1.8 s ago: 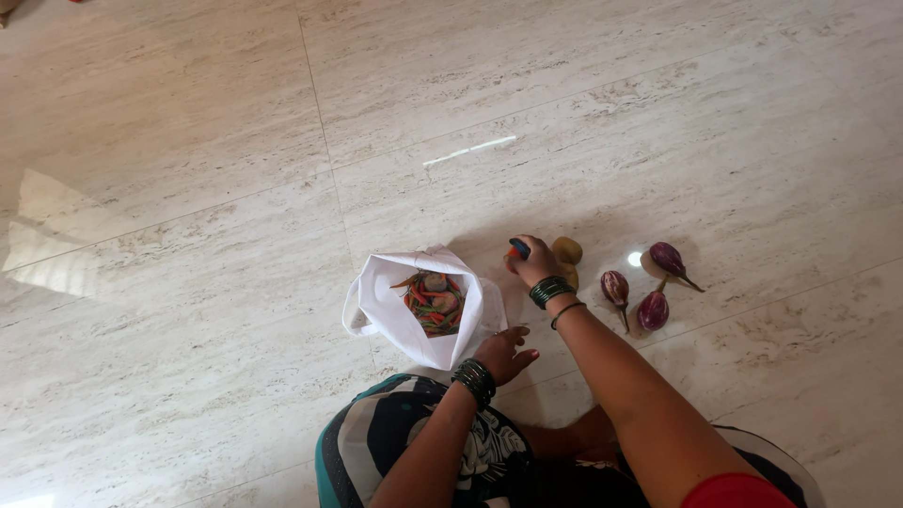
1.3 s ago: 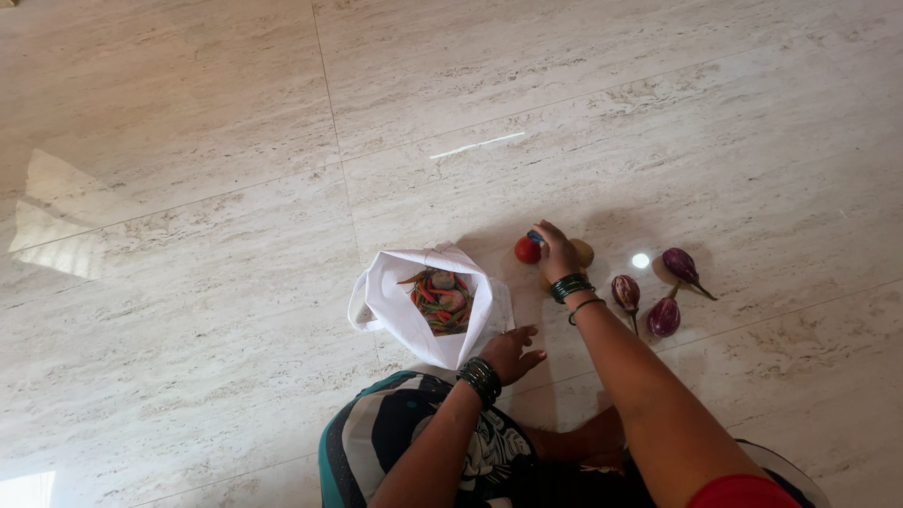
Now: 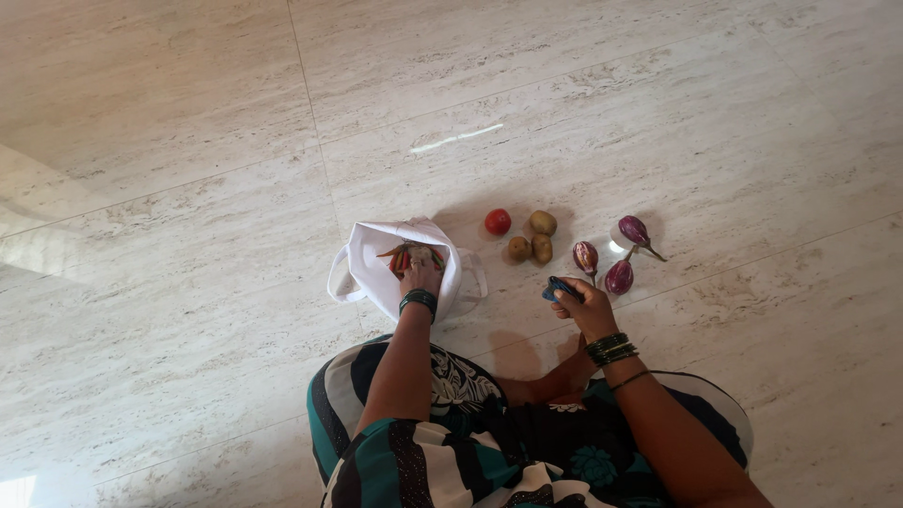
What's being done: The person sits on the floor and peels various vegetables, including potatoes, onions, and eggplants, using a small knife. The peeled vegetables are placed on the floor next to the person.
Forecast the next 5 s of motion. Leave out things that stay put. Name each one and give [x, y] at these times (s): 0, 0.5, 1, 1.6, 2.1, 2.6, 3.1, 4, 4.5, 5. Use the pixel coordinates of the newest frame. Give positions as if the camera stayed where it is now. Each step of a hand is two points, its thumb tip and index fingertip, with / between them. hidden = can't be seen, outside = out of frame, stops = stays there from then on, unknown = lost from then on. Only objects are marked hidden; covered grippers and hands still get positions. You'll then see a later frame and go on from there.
small dark blue peeling tool: [559, 289] [552, 294] [531, 292] [514, 301] [505, 301] [516, 306] [509, 310] [509, 311] [519, 308] [510, 313]
small pale pink onion: hidden [429, 276] [483, 286] [490, 285] [492, 294] [502, 302] [494, 299] [495, 298] [505, 303] [495, 300]
left hand: [438, 268]/[427, 257] [439, 280]/[422, 273] [466, 286]/[479, 270] [480, 286]/[490, 276] [492, 292]/[496, 285] [498, 301]/[503, 294] [493, 294]/[492, 291] [496, 299]/[491, 290] [503, 305]/[501, 294] [499, 301]/[494, 292]
right hand: [558, 291]/[555, 281] [554, 294]/[547, 284] [534, 299]/[526, 283] [522, 313]/[513, 290] [518, 322]/[506, 300] [526, 312]/[517, 288] [517, 322]/[512, 296] [517, 321]/[513, 298] [525, 313]/[520, 294] [520, 323]/[511, 298]

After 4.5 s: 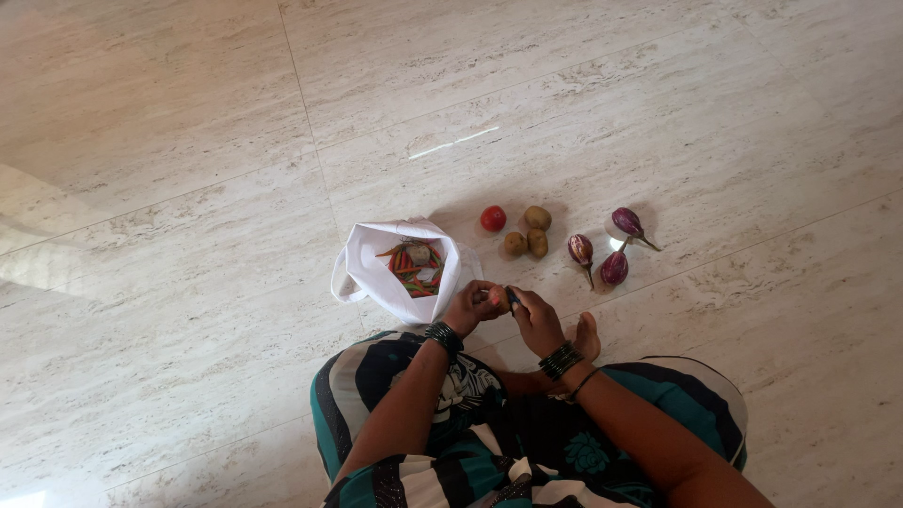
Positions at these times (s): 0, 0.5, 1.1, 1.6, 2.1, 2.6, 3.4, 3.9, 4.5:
small dark blue peeling tool: [511, 299] [501, 304] [508, 301] [513, 298] [506, 301] [513, 300] [513, 309] [529, 293] [511, 299]
right hand: [516, 303]/[511, 286] [511, 313]/[501, 289] [513, 307]/[508, 287] [518, 301]/[513, 285] [515, 309]/[508, 288] [515, 306]/[513, 287] [502, 320]/[509, 287] [522, 298]/[519, 281] [512, 306]/[510, 282]

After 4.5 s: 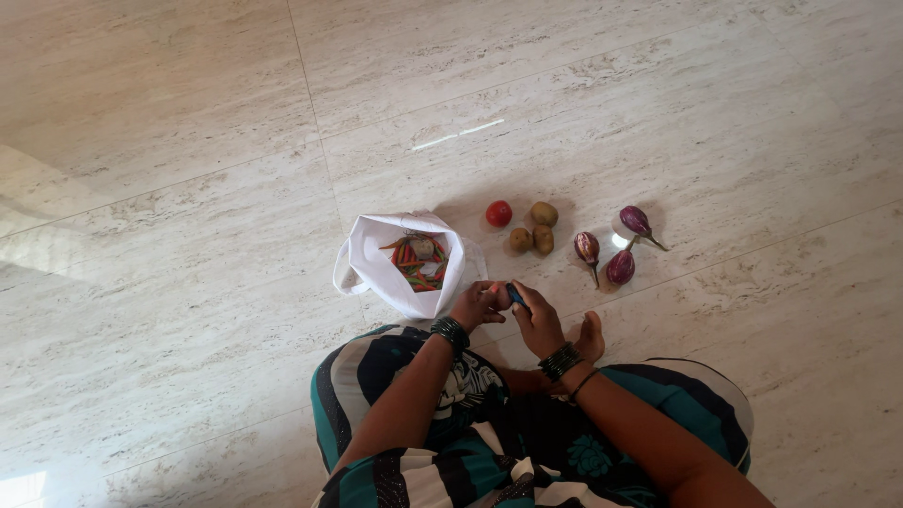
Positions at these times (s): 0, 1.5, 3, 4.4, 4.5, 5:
small dark blue peeling tool: [515, 296] [519, 293] [536, 283] [561, 261] [567, 259] [559, 264]
small pale pink onion: [501, 296] [509, 298] hidden [544, 278] stops
round brown potato: [422, 248] [422, 248] [422, 248] hidden hidden [439, 255]
left hand: [493, 287]/[497, 289] [514, 320]/[493, 292] [504, 305]/[497, 290] [422, 259]/[415, 246] [421, 261]/[408, 242] [436, 257]/[432, 241]
right hand: [516, 304]/[515, 279] [522, 295]/[513, 283] [526, 287]/[535, 273] [560, 267]/[558, 252] stops

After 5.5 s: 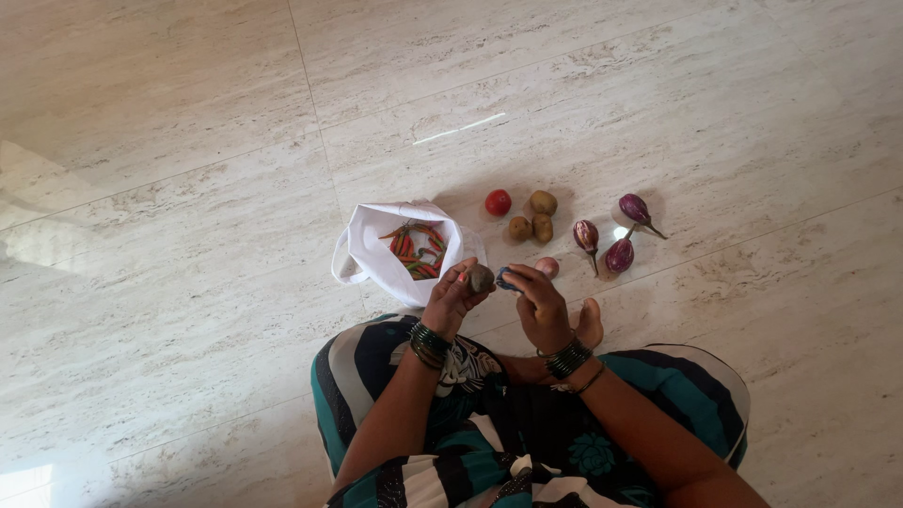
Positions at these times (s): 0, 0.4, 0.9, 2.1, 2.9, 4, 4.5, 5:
small dark blue peeling tool: [506, 279] [494, 288] [505, 292] [503, 294] [493, 300] [489, 294] [500, 291] [496, 285]
round brown potato: [480, 278] [481, 283] [497, 293] [493, 297] [489, 306] [484, 301] [493, 296] [489, 290]
left hand: [459, 275]/[474, 261] [478, 283]/[490, 274] [500, 310]/[494, 281] [490, 292]/[487, 296] [480, 282]/[495, 305] [478, 286]/[489, 289] [487, 293]/[481, 288] [482, 285]/[490, 288]
right hand: [523, 293]/[507, 273] [503, 309]/[490, 287] [512, 294]/[504, 279] [510, 300]/[502, 280] [502, 309]/[493, 292] [500, 300]/[491, 279] [506, 291]/[496, 279] [505, 293]/[496, 274]

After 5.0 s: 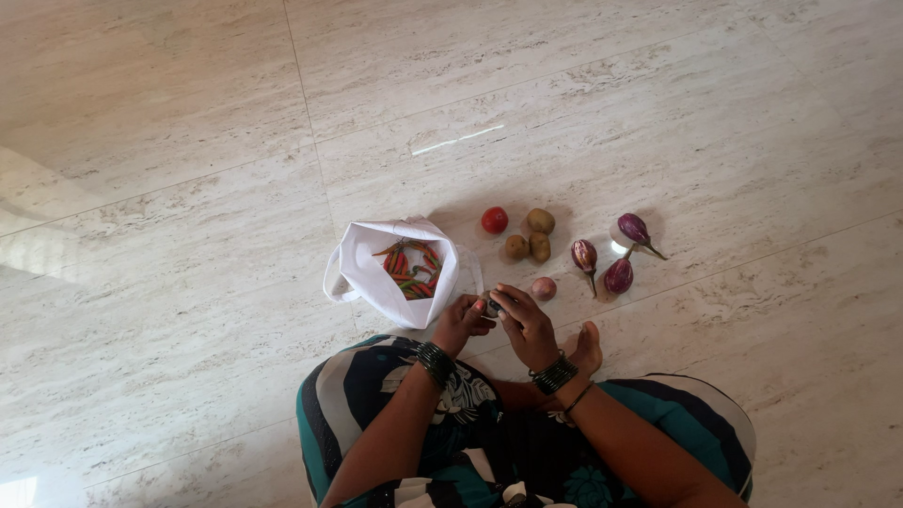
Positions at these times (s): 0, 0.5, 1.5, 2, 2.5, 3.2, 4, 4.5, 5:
small dark blue peeling tool: [492, 303] [503, 306] [512, 320] [502, 303] [499, 301] [495, 310] [507, 300] [513, 298] [491, 304]
left hand: [478, 301]/[486, 303] [491, 320]/[483, 298] [491, 322]/[483, 295] [489, 312]/[481, 291] [488, 311]/[482, 294] [475, 296]/[481, 308] [492, 316]/[484, 294] [479, 307]/[468, 279] [490, 318]/[483, 291]

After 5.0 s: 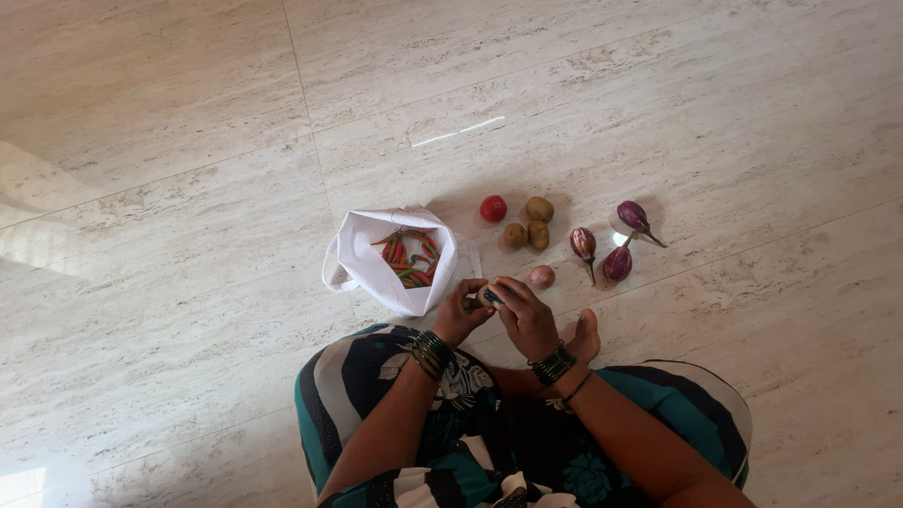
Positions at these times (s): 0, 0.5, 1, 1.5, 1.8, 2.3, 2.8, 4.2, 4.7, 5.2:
small dark blue peeling tool: [492, 296] [504, 292] [502, 293] [503, 290] [500, 296] [512, 293] [507, 273] [535, 303] [544, 294] [546, 281]
round brown potato: [485, 295] [494, 303] [493, 301] [496, 299] [490, 300] [500, 301] hidden [503, 281] stops
left hand: [492, 311]/[485, 284] [498, 323]/[495, 285] [485, 296]/[482, 298] [491, 296]/[479, 290] [486, 293]/[483, 298] [499, 318]/[493, 283] [490, 298]/[484, 284] [438, 235]/[430, 227] [426, 238]/[421, 231] [461, 292]/[462, 261]
right hand: [498, 303]/[493, 282] [509, 294]/[499, 286] [503, 295]/[499, 279] [507, 292]/[498, 279] [501, 297]/[496, 279] [509, 294]/[501, 286] [501, 280]/[506, 260] [530, 309]/[526, 295] [543, 299]/[536, 286] [548, 286]/[542, 270]

